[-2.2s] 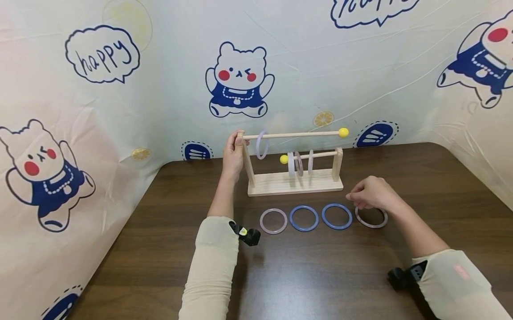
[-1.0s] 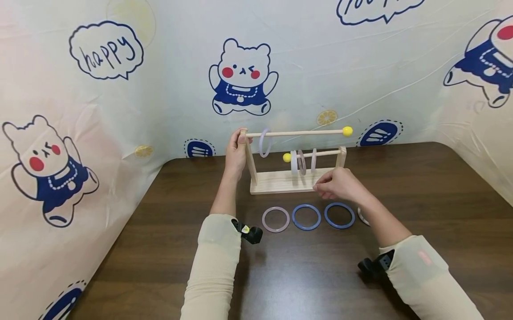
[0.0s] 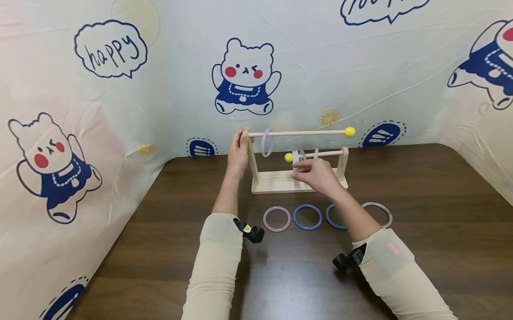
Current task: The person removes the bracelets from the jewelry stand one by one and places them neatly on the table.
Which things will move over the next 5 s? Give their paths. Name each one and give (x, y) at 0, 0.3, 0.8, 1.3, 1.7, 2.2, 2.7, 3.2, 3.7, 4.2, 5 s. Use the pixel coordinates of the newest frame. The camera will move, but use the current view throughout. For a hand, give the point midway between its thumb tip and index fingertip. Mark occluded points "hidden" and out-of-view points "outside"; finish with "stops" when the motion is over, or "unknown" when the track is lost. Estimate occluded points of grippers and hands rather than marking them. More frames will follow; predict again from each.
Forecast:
lavender bracelet: (267, 142) (267, 142) (267, 142) (266, 141) (266, 141) (266, 141) (266, 140) (268, 138) (270, 138) (275, 139) (280, 138)
right hand: (285, 171) (280, 167) (267, 150) (256, 144) (255, 145) (257, 146) (258, 145) (259, 144) (262, 143) (268, 144) (276, 143)

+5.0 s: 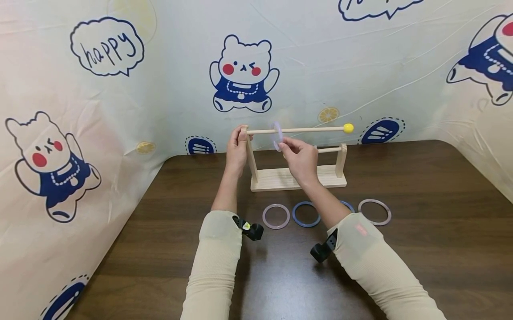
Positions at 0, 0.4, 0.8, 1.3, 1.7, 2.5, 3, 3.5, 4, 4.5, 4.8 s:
lavender bracelet: (278, 136) (280, 135) (284, 134) (286, 134) (289, 134) (295, 135) (302, 134) (306, 134) (312, 134) (317, 133) (322, 133)
right hand: (274, 141) (276, 140) (279, 139) (282, 139) (283, 139) (291, 139) (296, 139) (301, 140) (308, 138) (313, 138) (317, 137)

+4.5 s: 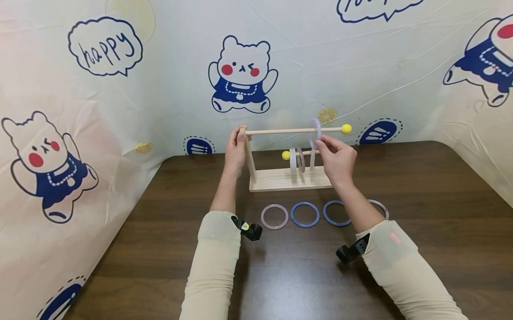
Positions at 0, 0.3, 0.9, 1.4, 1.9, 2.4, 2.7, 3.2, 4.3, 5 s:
lavender bracelet: (316, 133) (320, 133) (327, 132) (332, 131) (337, 130) (344, 130) (348, 129) (353, 130) (373, 139) (392, 142)
right hand: (312, 138) (315, 137) (322, 136) (327, 135) (333, 134) (340, 134) (344, 133) (348, 134) (376, 140) (399, 143)

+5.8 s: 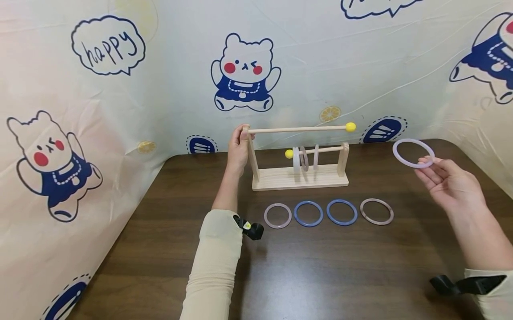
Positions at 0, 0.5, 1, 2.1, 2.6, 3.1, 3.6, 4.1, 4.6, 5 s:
lavender bracelet: (414, 153) (424, 165) (420, 177) (418, 203) (416, 209) (416, 210) (413, 211) stops
right hand: (426, 158) (439, 168) (435, 179) (430, 203) (426, 210) (426, 215) (429, 209) (427, 209) (411, 202) (399, 200)

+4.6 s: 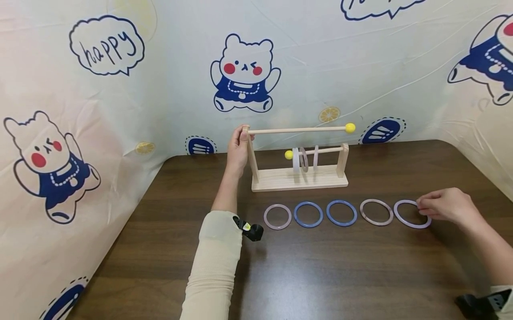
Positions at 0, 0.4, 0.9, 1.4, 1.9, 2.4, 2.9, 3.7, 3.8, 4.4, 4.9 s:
right hand: (410, 203) (398, 201) (388, 199) (375, 193) (362, 181) (352, 175) (343, 171) (324, 158) (322, 157) (308, 156) (291, 163)

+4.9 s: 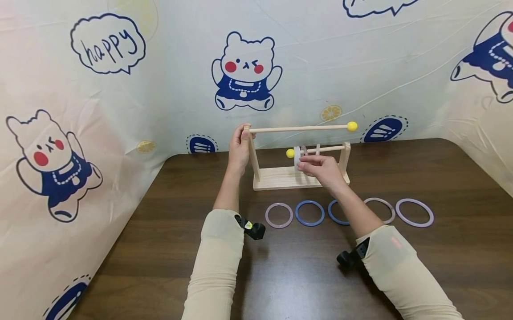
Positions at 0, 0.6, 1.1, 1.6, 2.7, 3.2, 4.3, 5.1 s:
white translucent bracelet: (296, 159) (297, 157) (296, 158) (296, 157) (292, 155) (292, 155) (288, 161) (289, 175)
right hand: (293, 162) (293, 163) (288, 164) (290, 163) (289, 158) (289, 159) (292, 166) (294, 177)

